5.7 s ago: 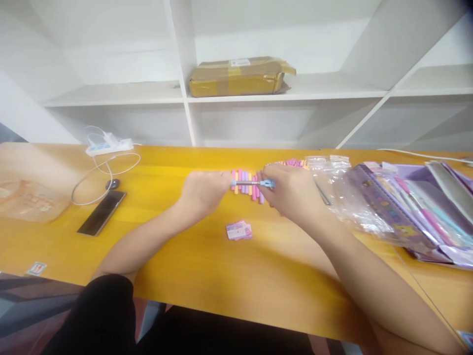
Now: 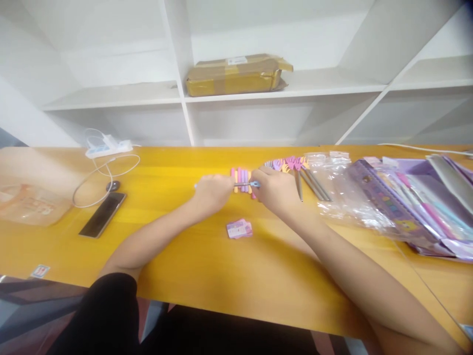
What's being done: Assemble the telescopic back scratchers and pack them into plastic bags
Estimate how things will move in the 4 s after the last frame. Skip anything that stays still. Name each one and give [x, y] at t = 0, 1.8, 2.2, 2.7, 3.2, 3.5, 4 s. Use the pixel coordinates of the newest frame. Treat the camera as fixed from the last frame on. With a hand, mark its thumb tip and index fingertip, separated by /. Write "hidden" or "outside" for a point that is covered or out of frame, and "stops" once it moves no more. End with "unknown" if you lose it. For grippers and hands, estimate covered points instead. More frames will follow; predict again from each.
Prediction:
blue telescopic back scratcher: [243, 184] [227, 196] [227, 207] [277, 203] [250, 229] [251, 224] [254, 220]
clear plastic bag: hidden [274, 193] [233, 216] [223, 207] [187, 180] [194, 182] [214, 199]
left hand: [224, 187]/[226, 191] [243, 207]/[242, 202] [240, 218]/[235, 223] [230, 209]/[229, 212] [196, 179]/[198, 183] [205, 182]/[207, 187] [224, 199]/[225, 196]
right hand: [255, 183]/[255, 184] [262, 198]/[275, 185] [237, 215]/[237, 198] [283, 189]/[278, 201] [243, 226]/[246, 239] [247, 223]/[235, 220] [250, 221]/[242, 227]

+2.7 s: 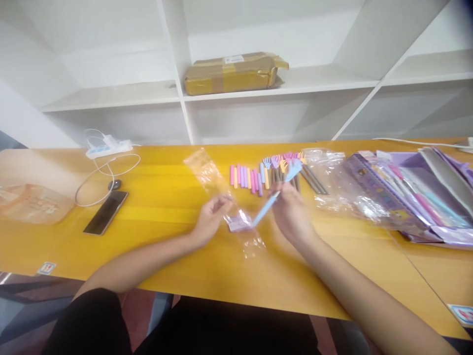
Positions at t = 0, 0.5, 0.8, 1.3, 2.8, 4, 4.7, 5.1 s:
blue telescopic back scratcher: [275, 196] [250, 222] [251, 217] [253, 213] [238, 205] [219, 199] [219, 204] [217, 201]
clear plastic bag: [224, 202] [188, 176] [195, 178] [215, 194] [223, 197] [203, 190] stops
left hand: [231, 203]/[229, 207] [197, 175]/[199, 179] [206, 178]/[208, 183] [225, 194]/[225, 191] [228, 198]/[229, 201] [228, 203]/[226, 200] [243, 224]/[243, 221] [243, 225]/[240, 220]
right hand: [281, 183]/[276, 194] [243, 219]/[246, 232] [247, 216]/[236, 214] [249, 214]/[243, 221] [248, 211]/[248, 223] [250, 217]/[248, 211] [246, 237]/[239, 227] [246, 231]/[240, 228]

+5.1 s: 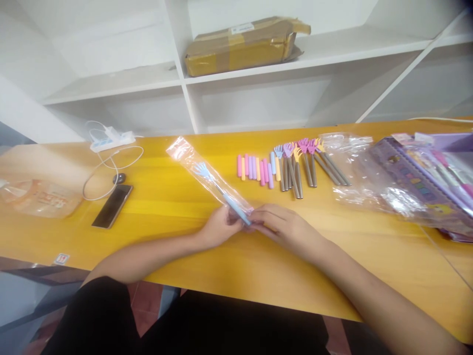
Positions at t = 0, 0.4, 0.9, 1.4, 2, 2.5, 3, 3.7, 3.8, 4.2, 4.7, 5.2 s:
blue telescopic back scratcher: [223, 194] [224, 191] [221, 190] [224, 190] [221, 190] [220, 186] [227, 190] [234, 193] [233, 194] [231, 194] [229, 193] [229, 197]
clear plastic bag: [211, 182] [211, 177] [211, 178] [214, 178] [212, 182] [221, 188] [225, 188] [228, 186] [227, 186] [225, 187] [224, 185] [223, 189]
left hand: [251, 221]/[248, 214] [247, 224]/[250, 216] [252, 229]/[254, 229] [252, 232]/[253, 230] [245, 226]/[256, 221] [237, 206]/[244, 215] [247, 216]/[248, 209] [251, 234]/[255, 223] [252, 235]/[255, 225] [253, 231]/[257, 223] [250, 229]/[256, 214] [252, 226]/[257, 223]
right hand: [255, 227]/[248, 223] [254, 224]/[253, 226] [256, 227]/[255, 230] [259, 229]/[244, 214] [256, 230]/[242, 212] [262, 224]/[247, 215] [257, 231]/[248, 230] [252, 227]/[250, 217] [252, 227]/[250, 216] [251, 224]/[254, 203] [249, 223]/[263, 232] [252, 223]/[243, 234]

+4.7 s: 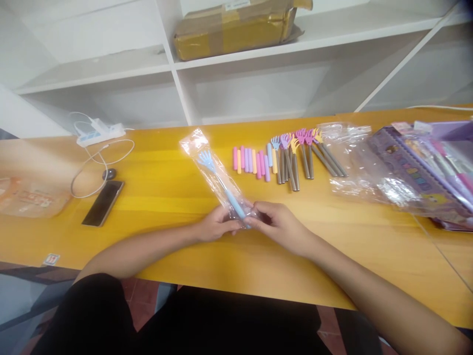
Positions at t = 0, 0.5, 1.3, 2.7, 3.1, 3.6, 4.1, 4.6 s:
blue telescopic back scratcher: [224, 187] [224, 192] [230, 197] [242, 199] stops
clear plastic bag: [218, 179] [216, 184] [224, 190] [239, 188] [238, 190] [239, 189] stops
left hand: [245, 224]/[252, 208] [248, 221]/[253, 217] [249, 226]/[243, 237] [246, 234]/[249, 237] [249, 237]/[249, 243] stops
right hand: [244, 218]/[259, 226] [247, 219]/[238, 230] [251, 221]/[241, 238] [252, 236]/[251, 242] [256, 238]/[254, 244] stops

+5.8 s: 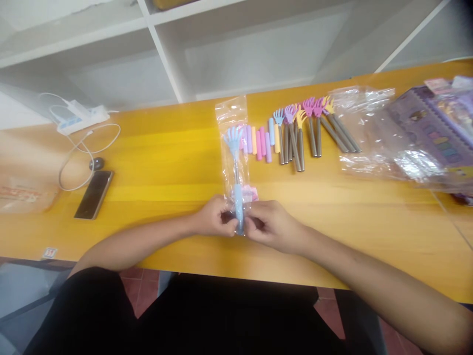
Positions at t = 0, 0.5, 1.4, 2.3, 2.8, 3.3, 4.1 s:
blue telescopic back scratcher: [237, 181] [237, 181] [238, 181] [218, 214] [227, 231] [230, 237] [232, 240]
clear plastic bag: [235, 167] [233, 167] [232, 167] [216, 205] [227, 226] [231, 232] [233, 235]
small pink label card: hidden hidden hidden [242, 197] [242, 197] [246, 193] [257, 180]
left hand: [238, 225]/[239, 227] [238, 223]/[244, 225] [241, 224]/[241, 224] [200, 151]/[199, 155] [221, 171]/[219, 168] [227, 183]/[227, 172] [225, 181]/[225, 175]
right hand: [245, 221]/[248, 230] [248, 220]/[254, 229] [249, 220]/[256, 227] [241, 245]/[250, 248] [244, 204]/[241, 188] [243, 198]/[242, 186] [256, 177]/[265, 174]

